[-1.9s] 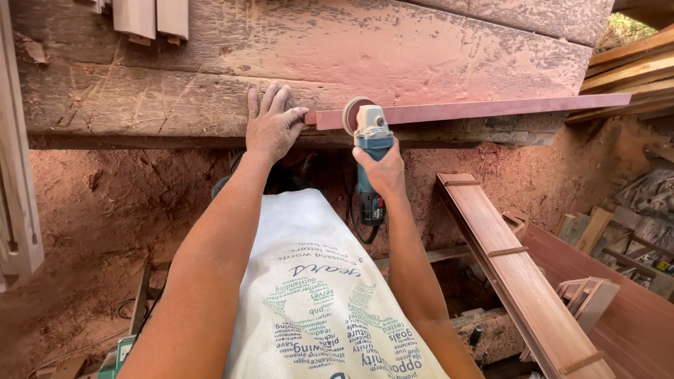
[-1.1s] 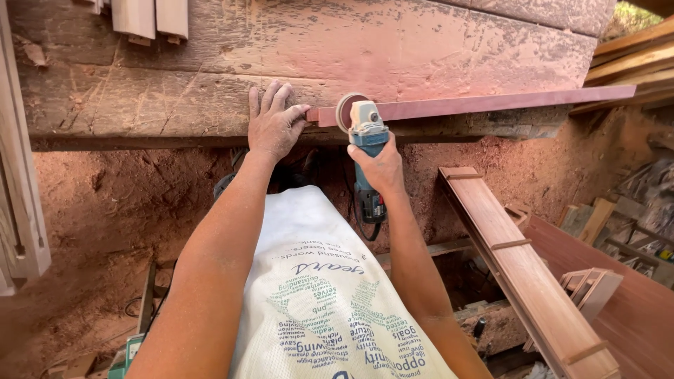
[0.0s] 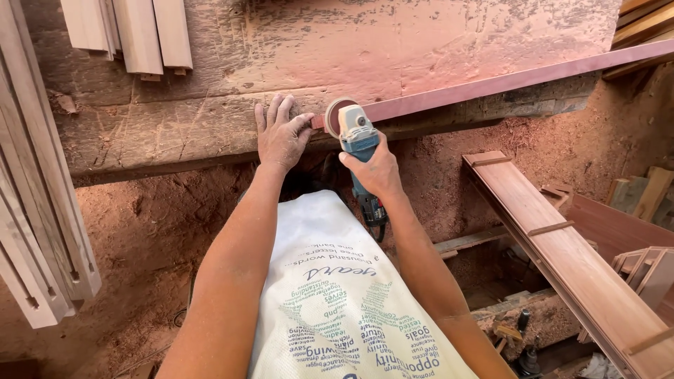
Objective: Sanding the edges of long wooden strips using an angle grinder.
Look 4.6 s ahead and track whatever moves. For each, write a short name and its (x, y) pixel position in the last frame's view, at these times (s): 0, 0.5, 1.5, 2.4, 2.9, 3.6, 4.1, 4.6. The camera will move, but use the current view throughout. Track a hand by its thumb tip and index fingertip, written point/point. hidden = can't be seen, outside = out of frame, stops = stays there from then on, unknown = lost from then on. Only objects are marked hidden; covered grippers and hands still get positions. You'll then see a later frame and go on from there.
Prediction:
blue angle grinder with sanding disc: (360, 154) (380, 156) (482, 131) (450, 133) (414, 141) (466, 130) (504, 121) (546, 112)
long reddish grooved wooden strip: (495, 84) (519, 84) (489, 88) (487, 89) (485, 90) (482, 93) (478, 90) (491, 89)
left hand: (310, 132)/(311, 116) (317, 132)/(317, 119) (329, 125)/(330, 110) (343, 126)/(349, 101) (348, 127)/(353, 102) (339, 132)/(339, 109) (333, 136)/(331, 112) (333, 140)/(330, 116)
right hand: (343, 156)/(371, 131) (366, 153)/(394, 131) (478, 120)/(494, 112) (441, 128)/(461, 111) (407, 149)/(423, 123) (459, 130)/(476, 116) (500, 114)/(513, 108) (548, 97)/(555, 101)

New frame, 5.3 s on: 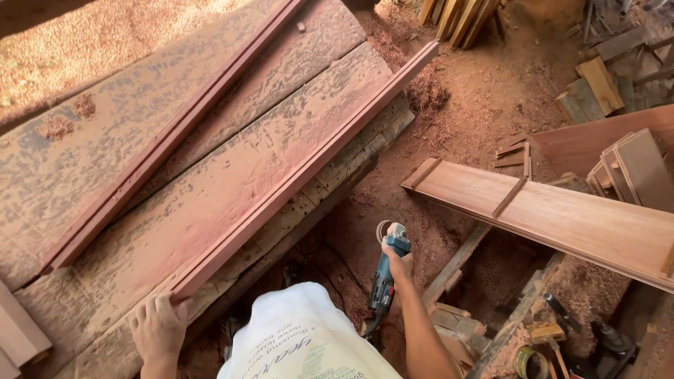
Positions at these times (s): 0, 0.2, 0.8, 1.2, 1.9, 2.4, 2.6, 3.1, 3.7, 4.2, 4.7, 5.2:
blue angle grinder with sanding disc: (391, 263) (374, 263) (310, 220) (276, 237) (225, 271) (189, 296) (167, 312) (154, 323) (151, 322) (152, 324) (166, 321) (238, 255)
long reddish grooved wooden strip: (314, 163) (304, 174) (277, 195) (265, 197) (230, 215) (214, 223) (208, 226) (200, 228) (196, 229) (198, 225) (213, 215) (265, 181)
left hand: (187, 302)/(166, 293) (167, 315)/(151, 298) (117, 348)/(104, 334) (109, 349)/(105, 339) (113, 332)/(109, 325) (117, 328)/(113, 323) (120, 327)/(115, 321) (123, 326)/(118, 319) (119, 328)/(114, 322) (118, 329)/(112, 321) (113, 330)/(107, 324) (121, 322)/(118, 316)
right hand: (384, 246)/(390, 248) (363, 251)/(371, 246) (292, 219)/(307, 204) (254, 241)/(274, 218) (202, 280)/(223, 251) (166, 312)/(188, 273) (146, 330)/(168, 288) (134, 344)/(157, 296) (132, 342)/(155, 299) (133, 344)/(154, 297) (143, 339)/(168, 291) (218, 266)/(242, 231)

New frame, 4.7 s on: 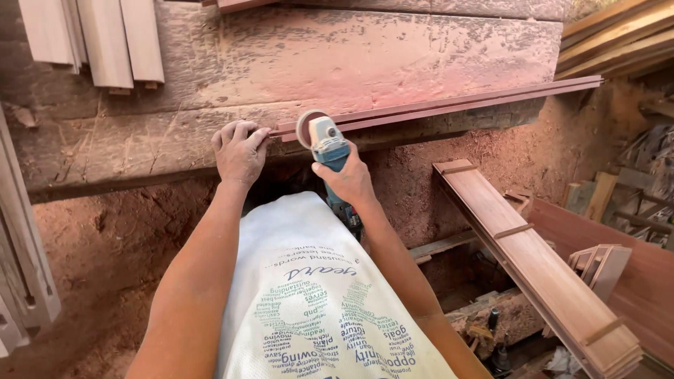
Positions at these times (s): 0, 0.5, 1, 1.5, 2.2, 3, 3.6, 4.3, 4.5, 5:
blue angle grinder with sanding disc: (334, 164) (407, 151) (453, 145) (481, 137) (496, 136) (430, 136) (376, 147) (458, 135) (470, 130) (505, 126)
long reddish grooved wooden strip: (437, 107) (463, 108) (470, 107) (453, 109) (468, 105) (453, 102) (428, 111) (412, 111) (407, 109) (421, 105)
left hand: (267, 140)/(267, 133) (269, 139)/(271, 132) (271, 141)/(271, 130) (266, 140)/(262, 134) (320, 144)/(302, 107) (315, 135)/(306, 108) (295, 145)/(286, 120) (284, 143)/(268, 115) (321, 138)/(302, 121) (406, 118)/(410, 95)
right hand: (316, 167)/(342, 141) (394, 149)/(415, 134) (444, 142)/(459, 128) (475, 132)/(486, 124) (490, 128)/(495, 124) (419, 133)/(434, 117) (366, 157)/(382, 126) (450, 132)/(463, 119) (465, 126)/(474, 113) (501, 118)/(509, 113)

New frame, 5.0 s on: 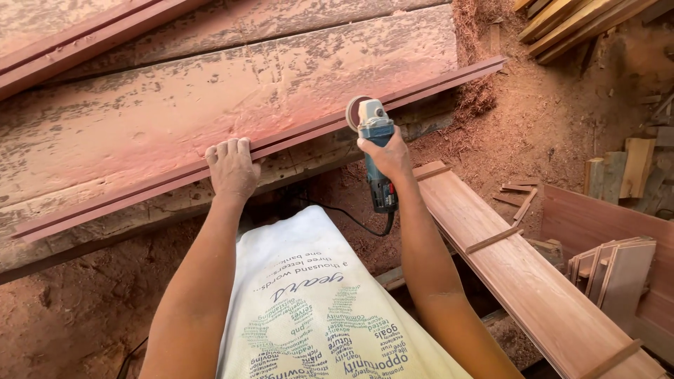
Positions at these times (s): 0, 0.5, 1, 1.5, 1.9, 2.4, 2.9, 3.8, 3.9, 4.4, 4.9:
blue angle grinder with sanding disc: (377, 147) (425, 145) (390, 163) (346, 167) (303, 179) (250, 192) (255, 196) (352, 152) (356, 150) (378, 143) (399, 136)
long reddish grooved wooden strip: (269, 145) (233, 168) (178, 192) (169, 195) (165, 193) (157, 193) (160, 190) (161, 185) (157, 186) (153, 187) (144, 194)
left hand: (254, 164)/(246, 140) (228, 178)/(219, 164) (156, 216)/(139, 193) (162, 212)/(136, 195) (157, 210)/(137, 190) (162, 204)/(140, 186) (156, 208)/(139, 187) (161, 197)/(135, 181) (161, 196)/(133, 185) (153, 201)/(127, 182) (149, 209)/(122, 186)
right hand: (361, 143)/(384, 128) (415, 133)/(425, 125) (375, 155)/(389, 146) (328, 164)/(348, 149) (283, 182)/(309, 155) (229, 202)/(259, 165) (235, 205)/(266, 168) (336, 153)/(360, 132) (340, 150)/(362, 131) (364, 141)/(385, 127) (386, 132)/(404, 121)

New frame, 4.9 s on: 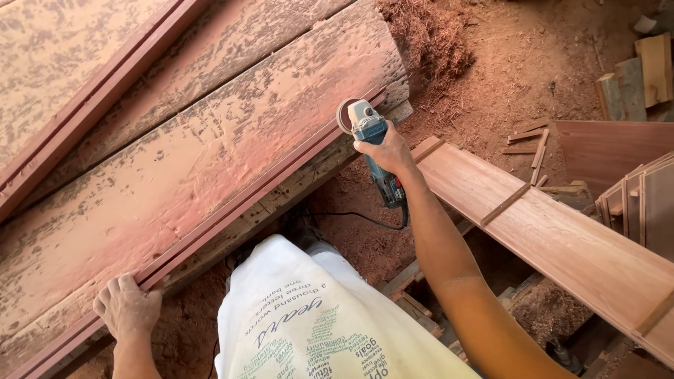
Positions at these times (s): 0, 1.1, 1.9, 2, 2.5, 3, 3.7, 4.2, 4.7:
blue angle grinder with sanding disc: (373, 144) (417, 127) (383, 148) (376, 152) (342, 181) (270, 229) (280, 202) (363, 207) (381, 209)
long reddish grooved wooden strip: (153, 274) (156, 270) (157, 276) (156, 277) (168, 267) (160, 269) (174, 241) (185, 242) (197, 243)
left hand: (161, 286)/(131, 274) (164, 286)/(136, 276) (163, 293)/(135, 279) (161, 291)/(135, 282) (171, 286)/(148, 272) (169, 278)/(145, 265) (166, 288)/(151, 280) unknown
right hand: (357, 146)/(375, 125) (404, 118)/(417, 112) (367, 147)/(382, 129) (361, 152)/(376, 134) (323, 185)/(341, 161) (250, 240)/(272, 200) (262, 221)/(286, 181) (349, 207)/(353, 194) (367, 204)/(376, 199)

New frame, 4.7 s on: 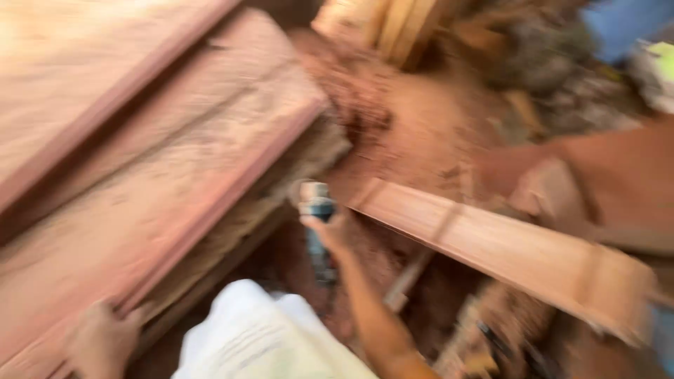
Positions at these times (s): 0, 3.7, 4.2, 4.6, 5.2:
blue angle grinder with sanding disc: (319, 223) (360, 260) (352, 248) (354, 182) (344, 153)
long reddish grooved wooden strip: (142, 290) (175, 281) (175, 264) (152, 279) (143, 287)
left hand: (143, 306)/(113, 314) (118, 336)/(84, 318) (184, 270)/(167, 251) (161, 288)/(126, 268) (157, 300)/(126, 276)
right hand: (306, 219)/(314, 217) (349, 248)/(355, 246) (340, 238)/(347, 229) (341, 182)/(350, 171) (330, 146)/(342, 140)

